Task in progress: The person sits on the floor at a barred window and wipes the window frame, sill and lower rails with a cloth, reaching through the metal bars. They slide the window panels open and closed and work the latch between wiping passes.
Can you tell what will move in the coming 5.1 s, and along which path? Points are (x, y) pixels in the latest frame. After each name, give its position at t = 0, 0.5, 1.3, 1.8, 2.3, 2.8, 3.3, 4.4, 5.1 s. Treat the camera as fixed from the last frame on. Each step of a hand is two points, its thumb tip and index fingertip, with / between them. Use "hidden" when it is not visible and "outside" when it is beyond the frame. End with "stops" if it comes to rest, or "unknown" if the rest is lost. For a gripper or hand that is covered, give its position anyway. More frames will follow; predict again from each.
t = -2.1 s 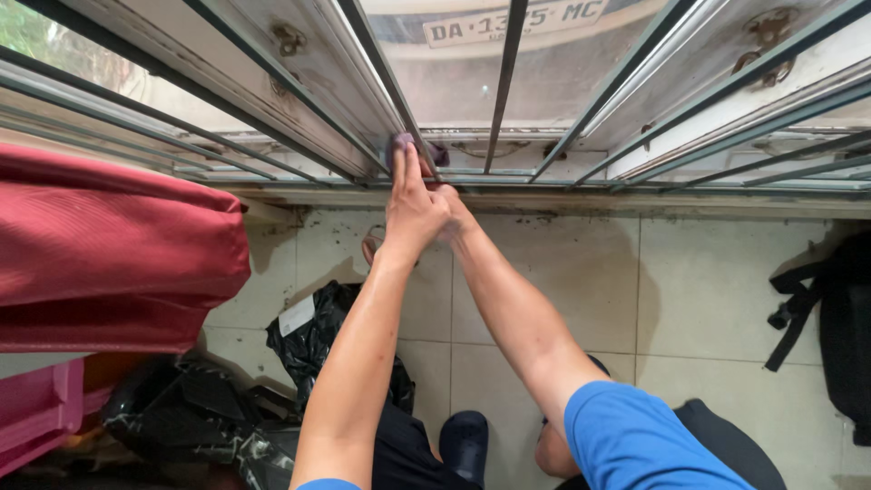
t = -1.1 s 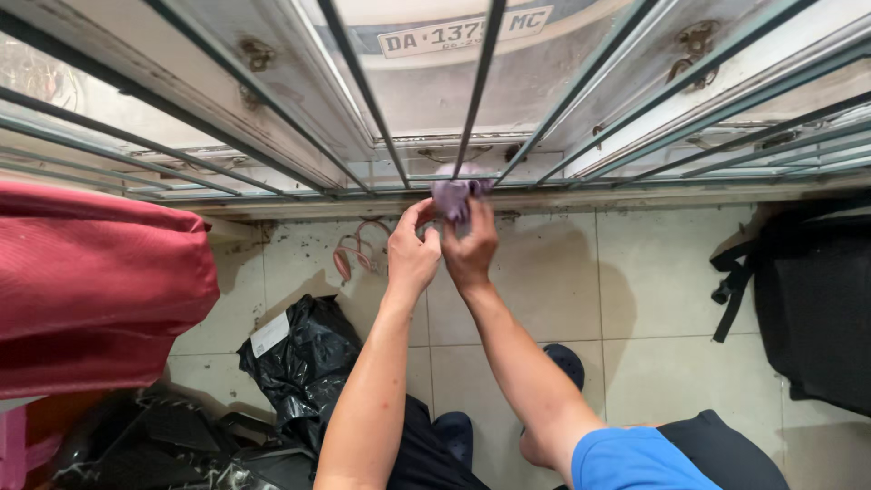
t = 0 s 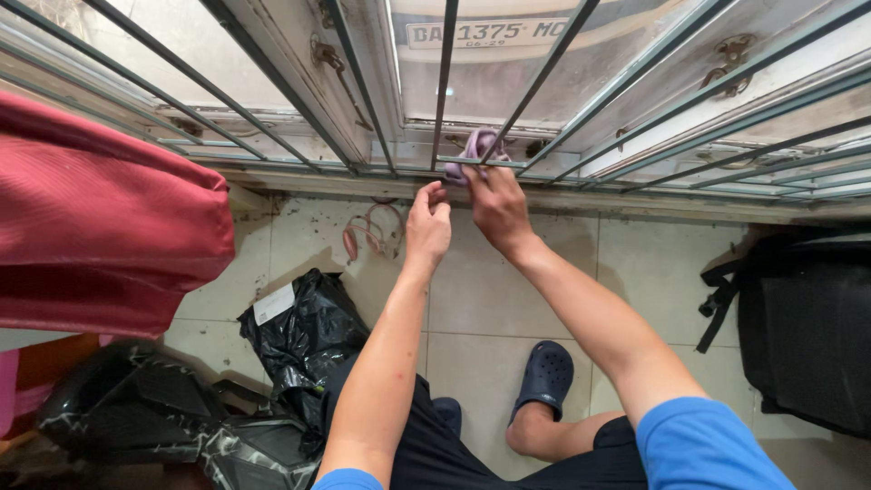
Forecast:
purple cloth: (479, 154) (416, 169) (390, 109) (394, 115) (385, 137) (396, 143) (411, 180) (516, 189) (559, 187)
left hand: (444, 199)/(439, 182) (427, 182)/(398, 158) (445, 199)/(392, 150) (425, 187)/(380, 156) (389, 187)/(368, 162) (372, 192)/(353, 167) (408, 195)/(386, 182) (514, 218)/(507, 185) (531, 211)/(525, 184)
right hand: (475, 183)/(470, 170) (421, 188)/(426, 176) (410, 137)/(392, 105) (412, 128)/(400, 110) (411, 131)/(386, 137) (413, 127)/(397, 127) (392, 233)/(394, 202) (523, 202)/(527, 201) (550, 193)/(564, 187)

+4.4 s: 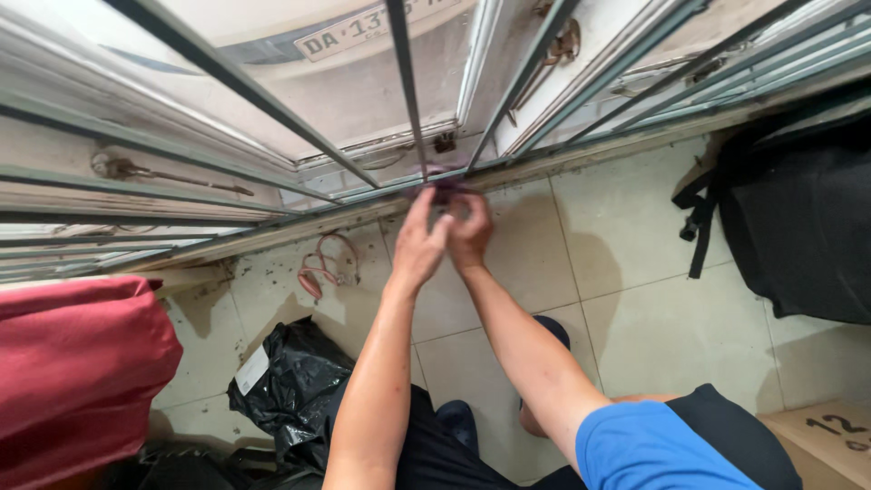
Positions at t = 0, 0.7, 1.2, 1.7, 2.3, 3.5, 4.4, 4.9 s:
purple cloth: (444, 185) (486, 169) (472, 149) (523, 183) (477, 130) (372, 201) (373, 178) (345, 162)
left hand: (447, 219)/(430, 187) (462, 206)/(447, 179) (459, 171)/(447, 139) (460, 166)/(449, 142) (444, 162)/(446, 148) (367, 207)/(346, 195) (390, 200)/(381, 186) (410, 175)/(357, 146)
right hand: (455, 195)/(459, 193) (478, 178)/(492, 167) (462, 180)/(472, 169) (502, 202)/(512, 194) (474, 183)/(487, 130) (355, 212)/(386, 175) (392, 207)/(403, 175) (398, 223)/(398, 216)

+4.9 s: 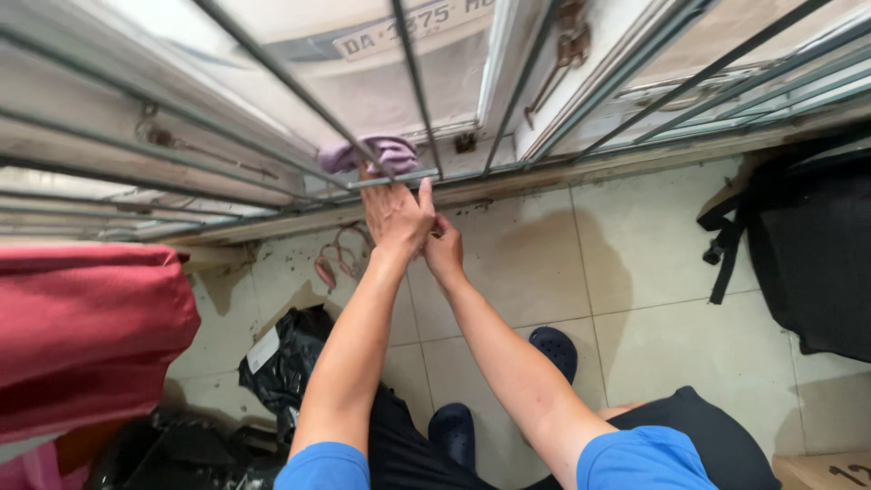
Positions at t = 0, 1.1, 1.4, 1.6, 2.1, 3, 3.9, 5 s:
purple cloth: (370, 155) (440, 174) (422, 197) (385, 318) (404, 390) (350, 256) outside outside
black plastic bag: (286, 367) (286, 367) (286, 367) (286, 367) (313, 392) (288, 359) outside hidden
left hand: (430, 172)/(383, 141) (404, 206)/(398, 183) (418, 307)/(416, 299) (314, 313)/(311, 301) (330, 369)/(293, 361) (317, 356)/(303, 338) outside outside
right hand: (417, 219)/(417, 213) (440, 209)/(435, 210) (407, 216)/(412, 211) (393, 320)/(392, 294) (360, 384)/(357, 355) (308, 260)/(326, 242) outside outside

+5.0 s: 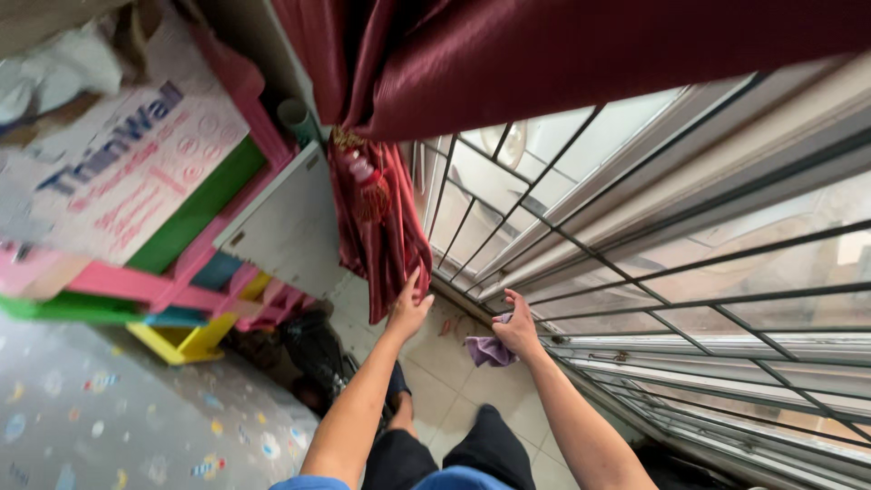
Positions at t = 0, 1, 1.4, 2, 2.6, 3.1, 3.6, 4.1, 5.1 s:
purple cloth: (490, 348) (484, 297) (489, 294) (490, 296) (489, 299) (484, 300) (481, 304) (426, 315) (432, 315)
red satin curtain: (378, 191) (355, 217) (366, 224) (361, 234) stops
white plastic panel with tan edge: (402, 250) (402, 250) (402, 224) (345, 234) (354, 245) (358, 247) (363, 252) stops
left hand: (437, 294)/(418, 260) (388, 219)/(366, 205) (439, 244)/(426, 224) (346, 265)/(349, 243) (341, 266)/(350, 256) (323, 247)/(329, 239) (377, 271)/(380, 265) (429, 247)/(429, 250) (431, 244)/(426, 247)
right hand: (497, 320)/(506, 285) (503, 288)/(510, 276) (501, 281)/(512, 270) (508, 285)/(515, 274) (503, 291)/(520, 270) (499, 290)/(511, 275) (498, 305)/(514, 288) (432, 320)/(434, 307) (429, 328)/(430, 316)

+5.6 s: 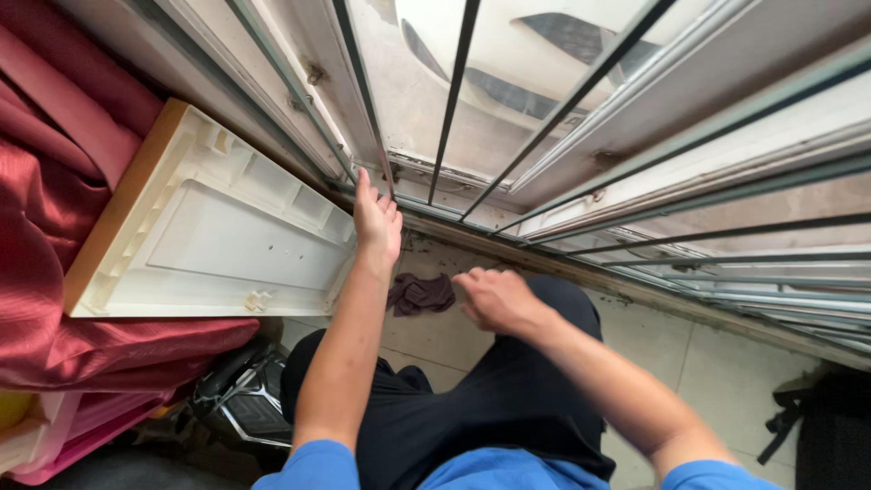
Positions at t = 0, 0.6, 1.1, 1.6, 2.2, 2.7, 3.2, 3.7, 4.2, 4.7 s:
framed glass window panel: (497, 88) (502, 68) outside outside outside outside outside outside (498, 51) (498, 51)
metal window stay hook: (565, 201) (580, 182) (559, 107) (586, 63) (616, 62) (621, 66) (630, 66) (622, 90) stops
metal window stay hook: (324, 129) (324, 129) (324, 129) (324, 129) (324, 129) (324, 129) (324, 129) (324, 129) (324, 129) (308, 109)
left hand: (359, 170)/(371, 185) (370, 20)/(385, 57) outside outside outside outside outside outside (384, 199)/(383, 172) (346, 116)/(340, 127)
right hand: (464, 308)/(456, 279) (555, 230)/(563, 199) (549, 154)/(560, 145) (564, 134)/(583, 93) (574, 131)/(599, 91) (573, 132)/(596, 92) (580, 133)/(598, 87) (561, 148)/(573, 101) (584, 213)/(632, 189) (606, 116)/(599, 162)

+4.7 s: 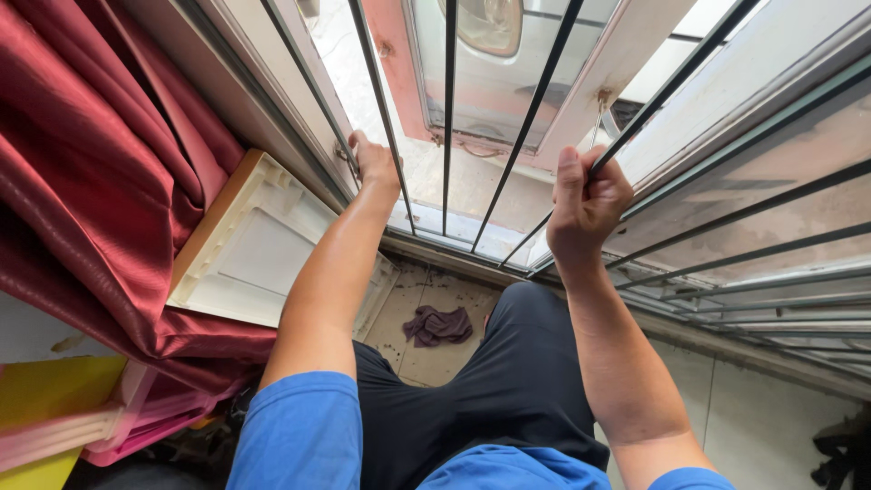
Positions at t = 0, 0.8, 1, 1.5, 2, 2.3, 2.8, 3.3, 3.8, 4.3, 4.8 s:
purple cloth: (438, 325) (438, 325) (438, 325) (438, 325) (438, 325) (438, 325) (424, 328) (412, 289) (476, 275) (465, 237) (466, 242)
metal window stay hook: (350, 163) (378, 72) (374, 70) (375, 69) (379, 72) (359, 124) stops
left hand: (379, 169)/(375, 178) (366, 103)/(368, 99) (361, 99)/(364, 90) (368, 107)/(372, 101) (375, 102)/(379, 97) (395, 166)/(409, 158) (374, 230)/(378, 216) (396, 274)/(393, 261) (463, 290)/(449, 262) (425, 290)/(425, 271) (425, 280)/(425, 263)
right hand: (570, 154)/(569, 188) (574, 157)/(568, 184) (571, 157)/(566, 187) (567, 159)/(566, 187) (566, 159)/(572, 185) (565, 189)/(584, 195) (431, 328)/(429, 307) (415, 293)/(415, 284) (476, 286)/(491, 275) (444, 250)/(462, 230) (457, 265)/(461, 239)

